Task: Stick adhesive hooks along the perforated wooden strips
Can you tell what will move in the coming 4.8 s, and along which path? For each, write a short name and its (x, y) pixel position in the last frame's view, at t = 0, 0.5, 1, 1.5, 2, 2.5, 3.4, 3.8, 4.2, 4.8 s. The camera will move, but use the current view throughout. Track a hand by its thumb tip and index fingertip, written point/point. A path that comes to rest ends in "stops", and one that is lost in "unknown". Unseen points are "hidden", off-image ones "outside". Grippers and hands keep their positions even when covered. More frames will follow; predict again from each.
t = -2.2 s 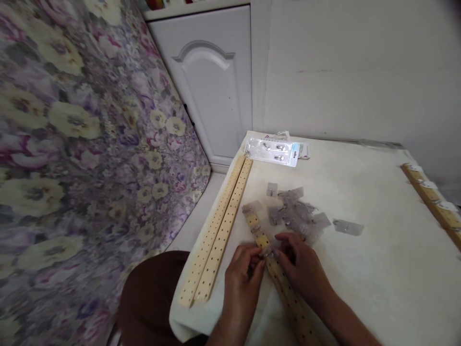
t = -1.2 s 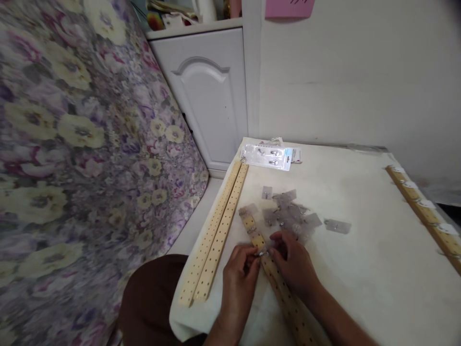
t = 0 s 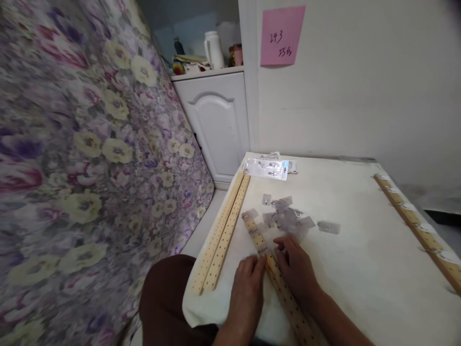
clear adhesive hook: hidden hidden (308, 235) (286, 256) (282, 273) (281, 281) (275, 273) stops
left hand: (260, 274)/(269, 257) (256, 276)/(263, 256) (259, 274)/(261, 259) (281, 266)/(283, 265) (286, 276)/(285, 288) (279, 280)/(271, 276) (269, 286)/(272, 276) (266, 292)/(273, 276) stops
right hand: (282, 250)/(276, 243) (295, 237)/(294, 225) (308, 232)/(303, 228) (287, 258)/(285, 246) (287, 275)/(284, 267) (284, 270)/(287, 269) (283, 264)/(285, 264) stops

